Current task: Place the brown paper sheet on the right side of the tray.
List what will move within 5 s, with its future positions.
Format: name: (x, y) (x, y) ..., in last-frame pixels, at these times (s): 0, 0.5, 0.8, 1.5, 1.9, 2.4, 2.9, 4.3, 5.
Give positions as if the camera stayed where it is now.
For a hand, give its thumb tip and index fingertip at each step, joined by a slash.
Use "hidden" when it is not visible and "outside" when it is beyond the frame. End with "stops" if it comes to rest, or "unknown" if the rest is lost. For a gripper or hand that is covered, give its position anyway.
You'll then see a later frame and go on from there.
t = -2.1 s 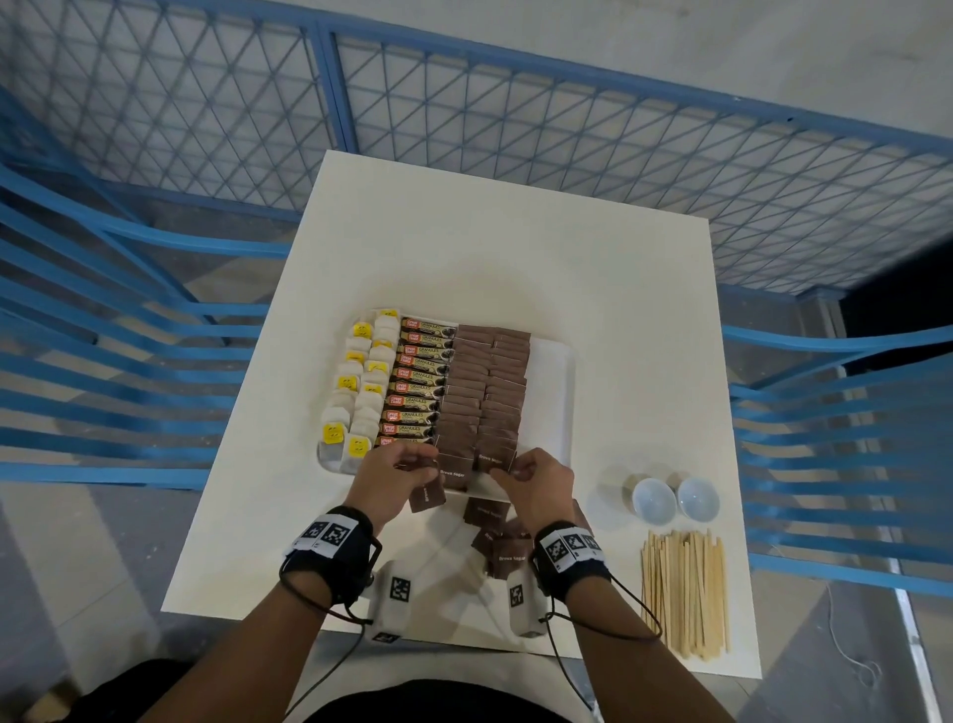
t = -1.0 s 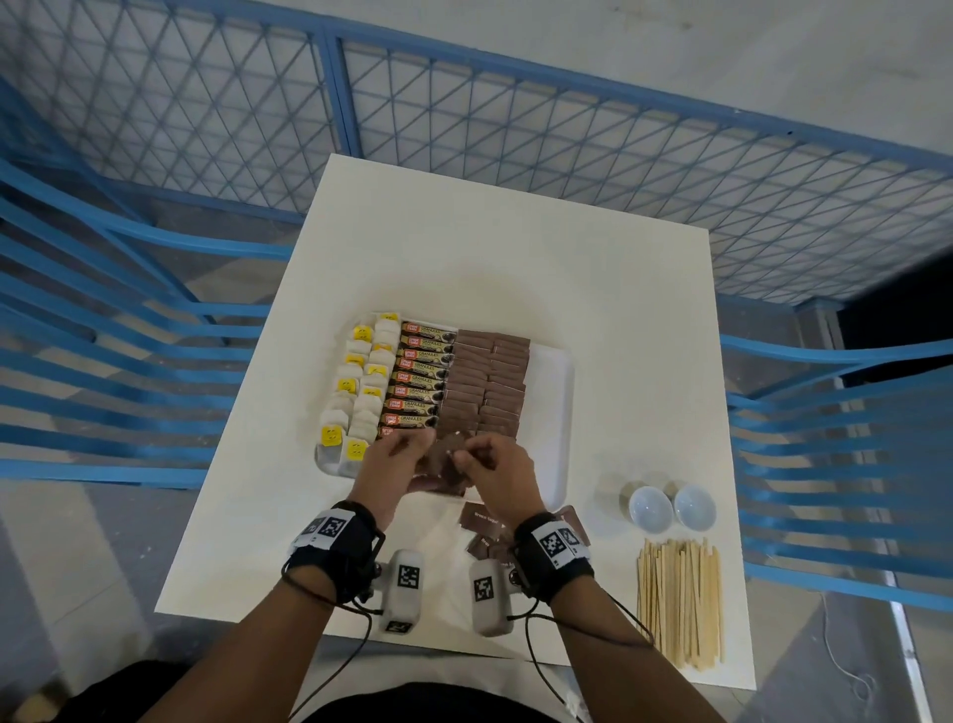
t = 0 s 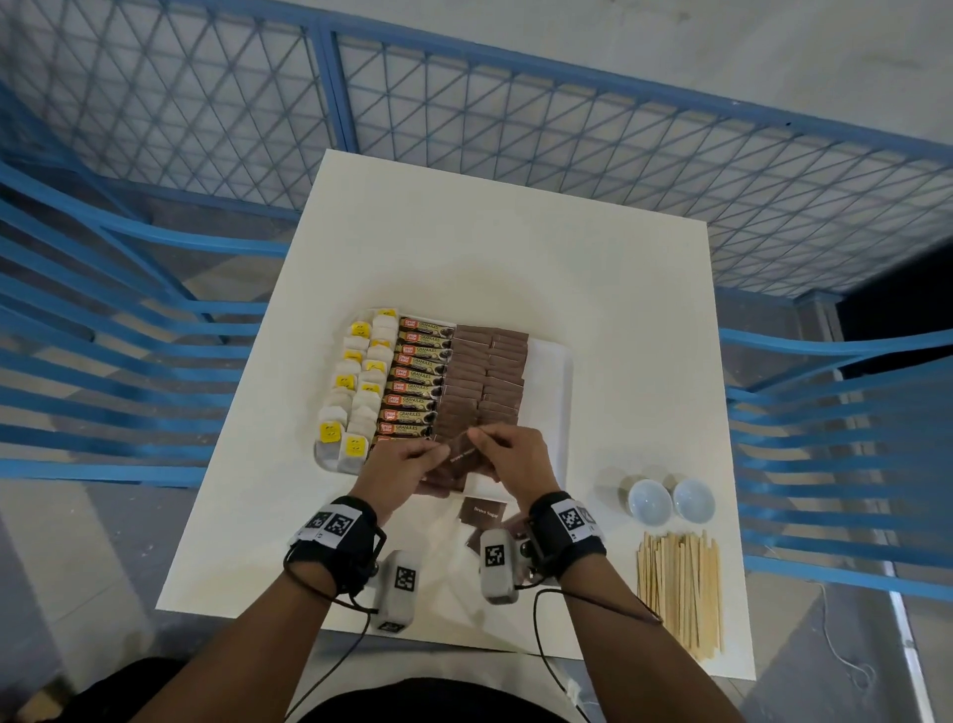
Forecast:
brown sugar packet: (462, 452) (466, 471) (488, 473) stops
brown sugar packet: (506, 557) (506, 557) (506, 557) (506, 557) (506, 557) (502, 575) (497, 583) (503, 576) (503, 576)
left hand: (445, 454)/(452, 456) (454, 489)/(447, 476) (432, 486)/(435, 480) (424, 469)/(432, 472) (457, 495)/(461, 496) (489, 553)/(497, 542) (479, 582)/(482, 545) (475, 568)/(474, 535) (468, 548)/(463, 534)
right hand: (472, 433)/(468, 437) (475, 478)/(484, 478) (493, 487)/(505, 489) (491, 477)/(508, 470) (529, 491)/(528, 491) (518, 577)/(563, 523) (514, 583)/(555, 536) (538, 546)/(540, 527) (530, 554)/(526, 533)

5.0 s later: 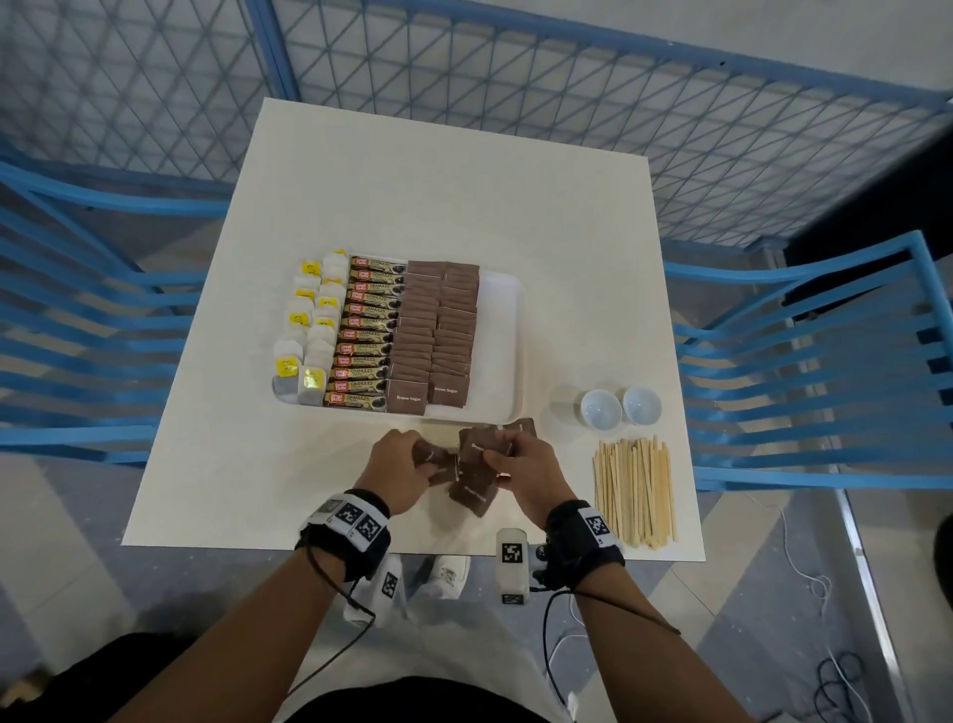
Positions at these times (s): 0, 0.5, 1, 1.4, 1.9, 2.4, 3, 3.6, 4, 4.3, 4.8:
brown sugar packet: (475, 455) (436, 414) (407, 384) (407, 371) (437, 369) (450, 390) (445, 397) (446, 397) (441, 396) hidden hidden
brown sugar packet: hidden hidden hidden hidden hidden (383, 396) (381, 395) (385, 394) (404, 377) (406, 392) (409, 383)
left hand: (430, 463)/(425, 452) (425, 419)/(442, 413) (402, 376)/(406, 373) (399, 353)/(406, 365) (430, 381)/(427, 376) (383, 393)/(391, 387) (381, 393)/(388, 387) (388, 398)/(394, 386) (404, 387)/(403, 375) (409, 369)/(409, 378) (397, 364)/(401, 370)
right hand: (489, 461)/(485, 444) (445, 423)/(447, 407) (429, 375)/(423, 379) (430, 365)/(426, 368) (439, 382)/(452, 390) (458, 401)/(465, 401) (451, 401)/(465, 401) (458, 406)/(464, 407) (453, 375)/(453, 375) (421, 372)/(424, 371) (419, 369)/(422, 369)

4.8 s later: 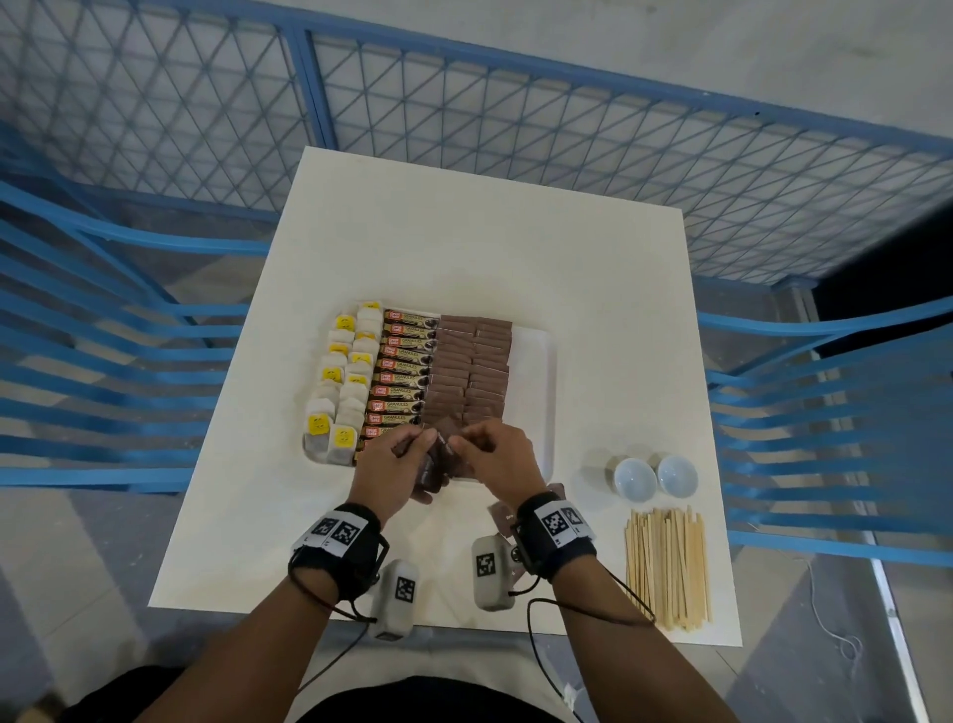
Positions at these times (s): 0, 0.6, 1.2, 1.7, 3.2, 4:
brown sugar packet: (442, 453) (463, 439) (474, 464) (471, 464) hidden hidden
brown sugar packet: hidden (427, 468) (411, 472) (414, 469) (430, 441) (428, 441)
left hand: (431, 433)/(435, 439) (437, 451)/(434, 449) (411, 459)/(416, 453) (408, 466)/(418, 452) (420, 447)/(413, 450) (413, 443)/(409, 450)
right hand: (453, 438)/(456, 438) (466, 447)/(469, 445) (478, 470)/(494, 468) (487, 457)/(505, 458) (431, 454)/(442, 455) (445, 453)/(443, 452)

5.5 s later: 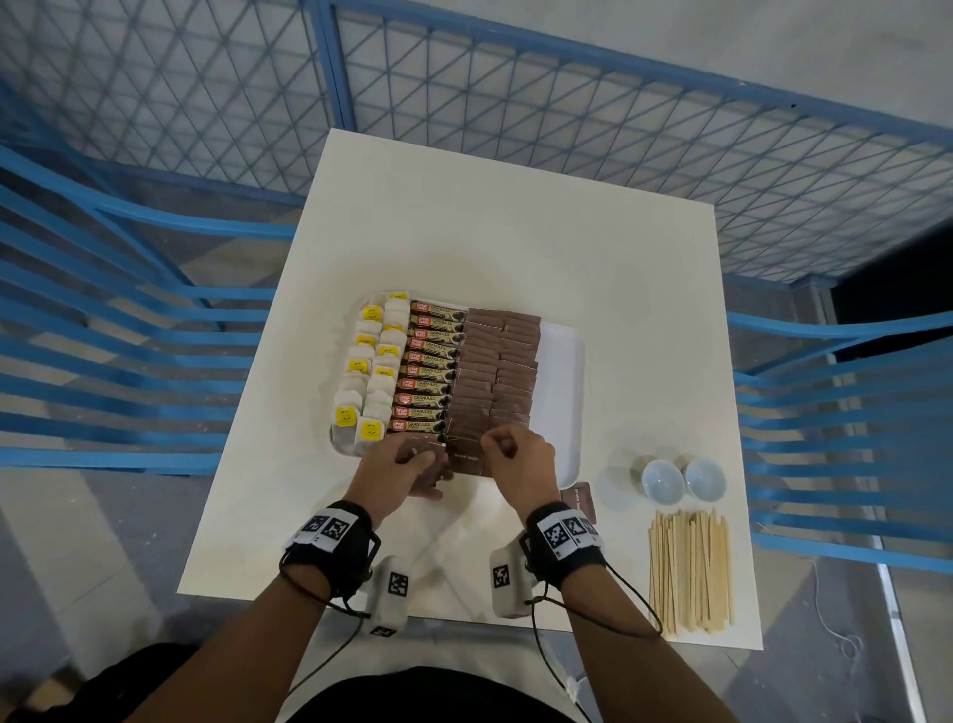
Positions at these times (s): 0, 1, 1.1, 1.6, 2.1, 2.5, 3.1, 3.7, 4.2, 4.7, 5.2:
brown sugar packet: (429, 465) (451, 430) (459, 425) (461, 424) (471, 417) (470, 425) (470, 425) hidden hidden hidden (470, 428)
brown sugar packet: hidden hidden hidden hidden (413, 429) (408, 431) (414, 434) (454, 430) (468, 426) (488, 410) (503, 430)
left hand: (427, 459)/(432, 445) (453, 430)/(450, 424) (447, 419)/(448, 418) (442, 421)/(443, 425) (422, 423)/(425, 424) (416, 428)/(422, 428) (417, 438)/(425, 431) (444, 426)/(449, 428) (456, 412)/(456, 413) (471, 431)/(472, 423) (450, 430)/(458, 426)
right hand: (487, 439)/(485, 440) (465, 422)/(463, 421) (470, 415)/(468, 416) (472, 430)/(477, 424) (480, 423)/(488, 420) (475, 433)/(484, 429) (481, 431)/(493, 417) (465, 416)/(464, 420) (482, 412)/(480, 420) (501, 410)/(506, 411) (517, 428)/(522, 424)

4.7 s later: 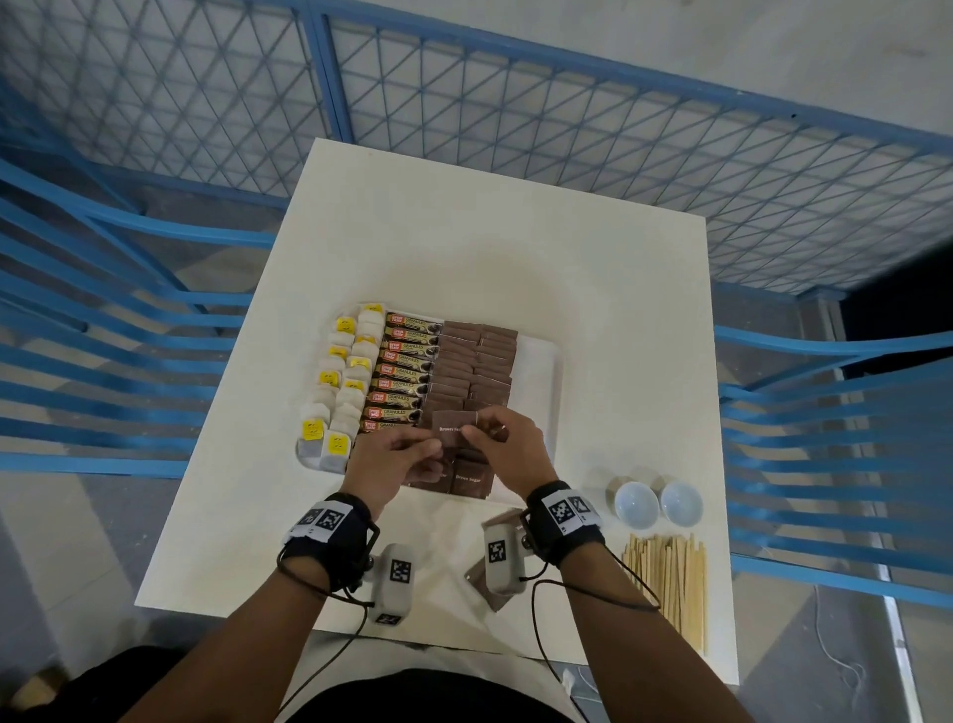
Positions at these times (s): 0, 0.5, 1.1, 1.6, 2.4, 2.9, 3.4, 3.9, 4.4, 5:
brown sugar packet: (454, 428) (473, 447) stops
brown sugar packet: hidden (505, 528) (505, 528) (505, 528) (510, 530) (500, 533) (484, 530) (427, 480) (445, 448) (463, 426)
brown sugar packet: hidden hidden hidden (543, 522) (540, 546) (519, 532) (495, 538) (415, 489) (418, 458) (427, 433)
brown sugar packet: (485, 583) (485, 583) (485, 583) (485, 583) (500, 592) (466, 557) (446, 523) (401, 496) (410, 468) (423, 437)
left hand: (435, 449)/(436, 441) (416, 447)/(424, 443) (415, 447)/(426, 446) (491, 556)/(491, 545) (489, 597)/(503, 566) (464, 560)/(461, 544) (447, 509)/(444, 502) (436, 458)/(455, 457) (433, 431)/(441, 438) (457, 442)/(458, 433)
right hand: (467, 428)/(472, 429) (486, 445)/(493, 441) (491, 444)/(503, 441) (547, 529)/(549, 521) (546, 546)/(544, 536) (501, 541)/(521, 521) (487, 537)/(504, 522) (433, 477)/(447, 462) (459, 435)/(456, 434) (477, 412)/(477, 410)

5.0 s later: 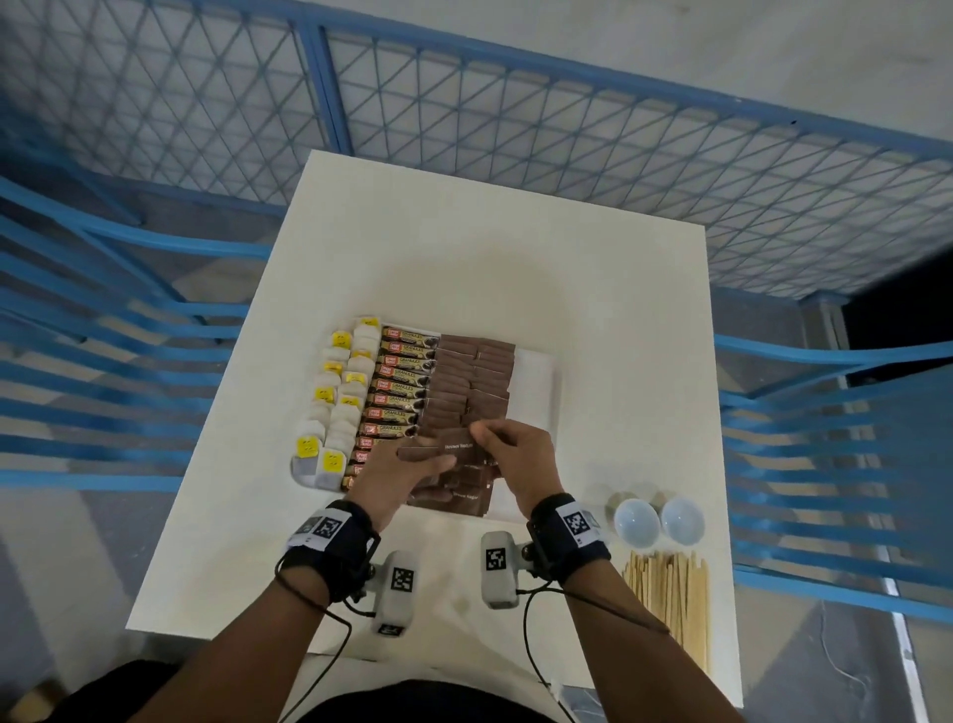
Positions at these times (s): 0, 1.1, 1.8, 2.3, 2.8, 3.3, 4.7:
brown sugar packet: (459, 444) (474, 438) (476, 435) hidden hidden hidden hidden
brown sugar packet: (421, 453) (393, 447) (402, 446) (413, 445) (427, 443) (431, 442) (442, 427)
brown sugar packet: (417, 458) (387, 452) (397, 452) (396, 447) (391, 447) (387, 447) (365, 450)
left hand: (453, 462)/(454, 452) (405, 452)/(415, 445) (408, 455)/(420, 446) (429, 456)/(431, 447) (416, 429)/(424, 433) (419, 456)/(417, 450) (385, 446)/(386, 448)
right hand: (473, 430)/(473, 428) (480, 439)/(487, 439) (481, 435)/(500, 432) (434, 438)/(437, 439) (425, 447)/(440, 451) (431, 462)/(446, 461) (445, 432)/(462, 421)

